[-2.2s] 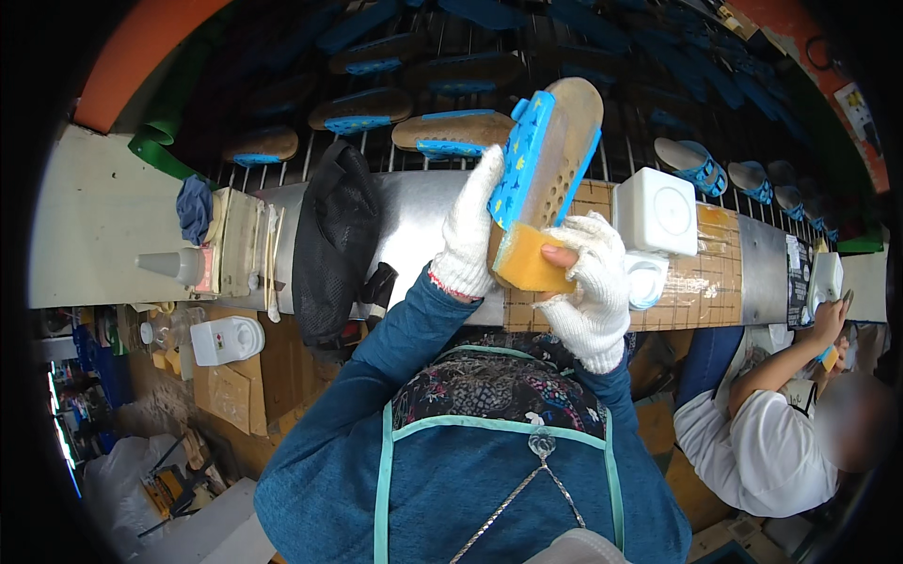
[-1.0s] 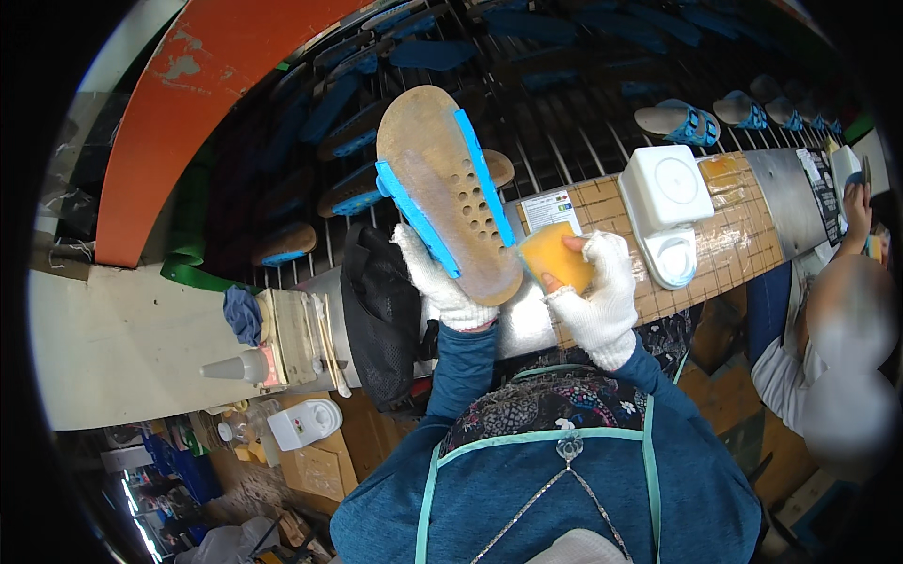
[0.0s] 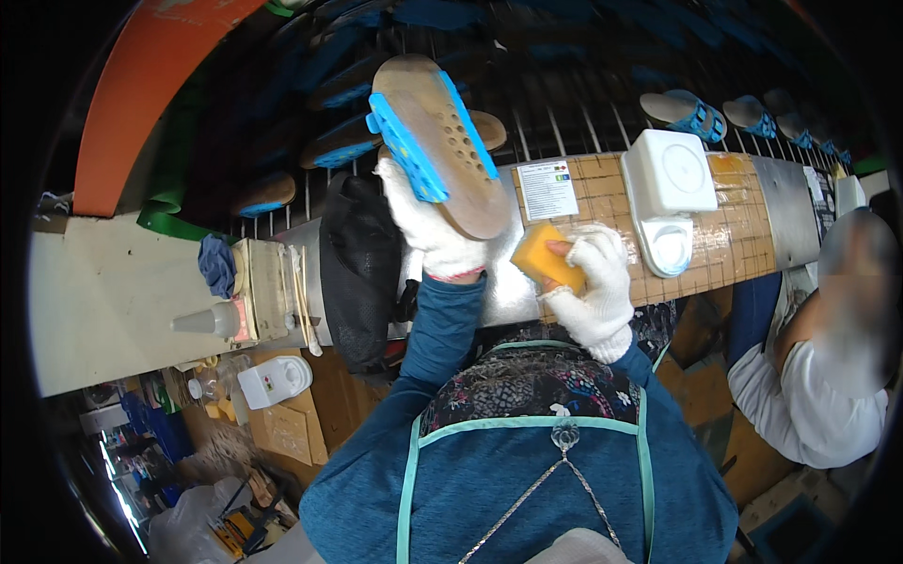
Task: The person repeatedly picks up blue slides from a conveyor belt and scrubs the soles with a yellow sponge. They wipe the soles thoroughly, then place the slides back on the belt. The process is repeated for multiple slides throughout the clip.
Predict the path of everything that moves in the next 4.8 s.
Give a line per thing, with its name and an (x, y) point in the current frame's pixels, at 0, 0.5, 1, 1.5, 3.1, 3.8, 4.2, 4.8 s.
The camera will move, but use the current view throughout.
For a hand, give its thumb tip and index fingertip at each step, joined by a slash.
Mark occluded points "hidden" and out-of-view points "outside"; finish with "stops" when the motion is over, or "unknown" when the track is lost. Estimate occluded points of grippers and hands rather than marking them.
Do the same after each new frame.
yellow sponge: (547, 258) (683, 266) (677, 253) (567, 270) (560, 261) (570, 274) (539, 256) (547, 235)
blue slide with cork sole: (439, 145) (455, 143) (455, 193) (534, 250) (544, 207) (545, 193) (457, 172) (441, 180)
left hand: (375, 170)/(412, 138) (322, 280)/(331, 181) (431, 170)/(450, 131) (499, 168)/(530, 174) (507, 126)/(535, 130) (509, 109)/(535, 119) (375, 142)/(412, 126) (349, 169)/(389, 128)
right hand: (553, 288)/(558, 250) (675, 283)/(692, 260) (665, 276)/(682, 243) (573, 303)/(565, 254) (570, 298)/(560, 255) (578, 298)/(577, 265) (547, 290)/(545, 244) (542, 262)/(564, 222)

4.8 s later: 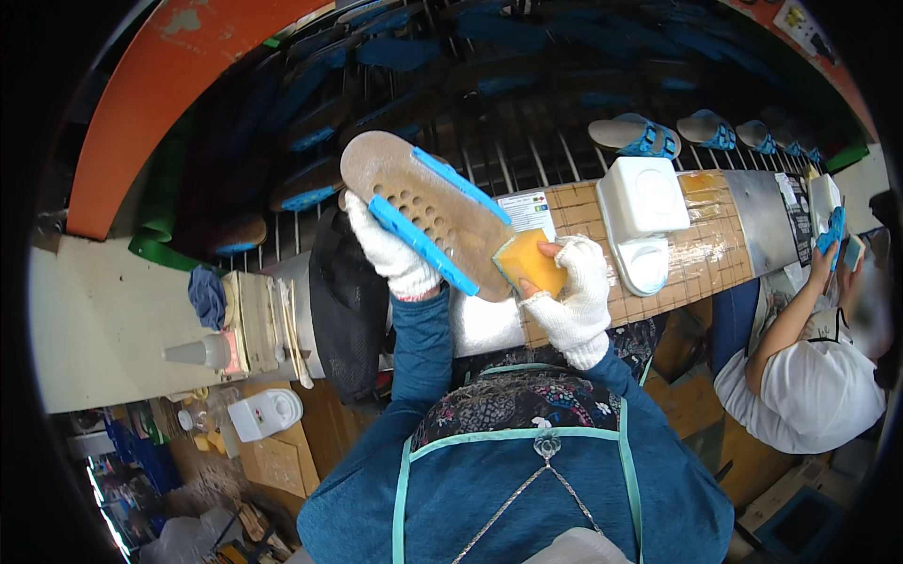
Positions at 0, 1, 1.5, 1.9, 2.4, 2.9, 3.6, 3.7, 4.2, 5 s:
yellow sponge: (529, 264) (506, 292) (534, 259) (534, 248) (552, 307) (560, 303) (554, 304) (553, 304) (555, 307) (667, 281)
blue slide with cork sole: (427, 216) (418, 204) (486, 221) (507, 237) (457, 134) (492, 120) (476, 123) stops
blue slide with cork sole: (635, 137) (635, 137) (635, 137) (635, 137) (635, 137) (635, 137) (643, 138) (645, 138) (664, 92) (563, 224)
left hand: (340, 205)/(377, 165) (327, 192)/(349, 161) (417, 176)/(457, 162) (453, 181)/(483, 189) (380, 122)/(399, 113) (476, 138)/(459, 141) (608, 125)/(590, 127) (622, 130)/(608, 130) (559, 101)/(549, 99) (479, 211)/(507, 200)
right hand: (525, 290)/(544, 250) (514, 324)/(514, 287) (534, 289)/(536, 249) (534, 281)/(544, 242) (563, 321)/(549, 287) (580, 312)/(551, 279) (571, 315)/(548, 276) (572, 316)/(548, 275) (575, 320)/(552, 278) (659, 296)/(677, 276)

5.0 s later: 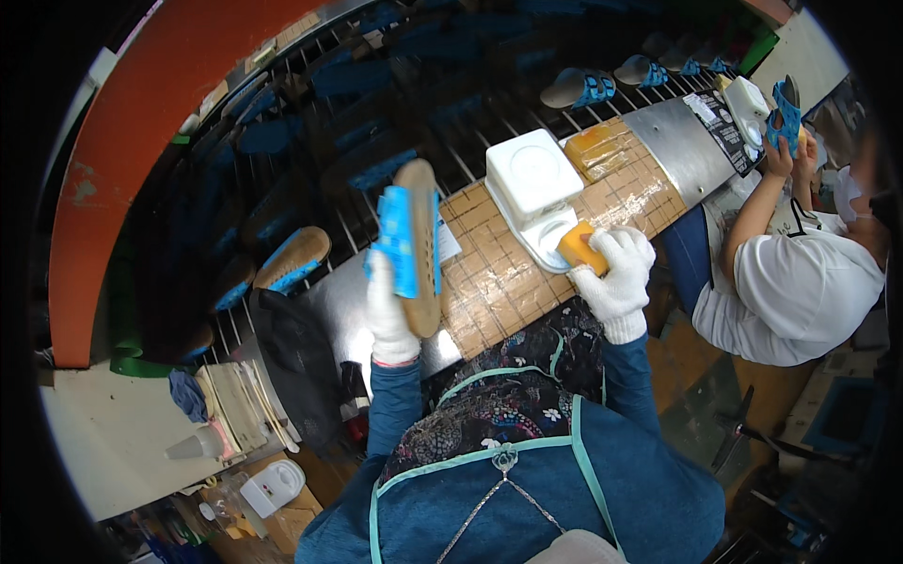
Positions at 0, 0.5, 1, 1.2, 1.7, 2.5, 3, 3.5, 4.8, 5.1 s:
yellow sponge: (583, 250) (555, 247) (454, 283) (448, 261) (450, 251) (457, 256) (454, 278) (447, 304) (432, 310) (438, 298)
blue slide with cork sole: (411, 245) (409, 268) (424, 294) (420, 300) (418, 301) (422, 293) (415, 271) (388, 242) (321, 253) (314, 256)
left hand: (369, 253)/(398, 232) (359, 282)/(409, 251) (383, 301)/(426, 274) (382, 302)/(427, 274) (380, 301)/(429, 275) (380, 287)/(436, 264) (373, 260)/(426, 236) (348, 240)/(405, 206) (301, 291)/(337, 238) (301, 294)/(332, 243)
right hand: (579, 267)/(591, 240) (547, 270)/(558, 225) (471, 312)/(453, 271) (460, 288)/(451, 249) (466, 280)/(451, 237) (479, 287)/(455, 246) (476, 307)/(453, 270) (472, 329)/(448, 293) (437, 333)/(439, 297) (439, 320)/(449, 280)

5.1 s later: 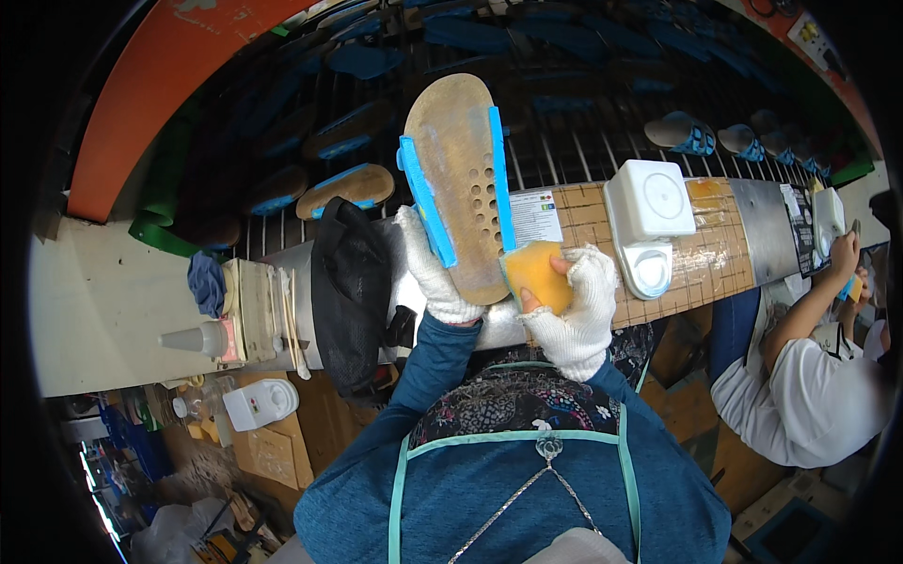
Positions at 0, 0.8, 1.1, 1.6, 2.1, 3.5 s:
yellow sponge: (536, 278) (526, 280) (541, 277) (569, 258) (638, 293) (550, 326)
blue slide with cork sole: (457, 188) (461, 183) (455, 173) (493, 174) (492, 171) (524, 272)
left hand: (394, 221)/(446, 183) (394, 211)/(448, 173) (392, 203)/(439, 163) (424, 180)/(479, 148) (434, 176)/(457, 159) (494, 196)/(518, 204)
right hand: (526, 299)/(556, 266) (522, 312)/(536, 277) (534, 302)/(556, 267) (561, 286)/(582, 246) (627, 308)/(650, 289) (565, 345)/(552, 310)

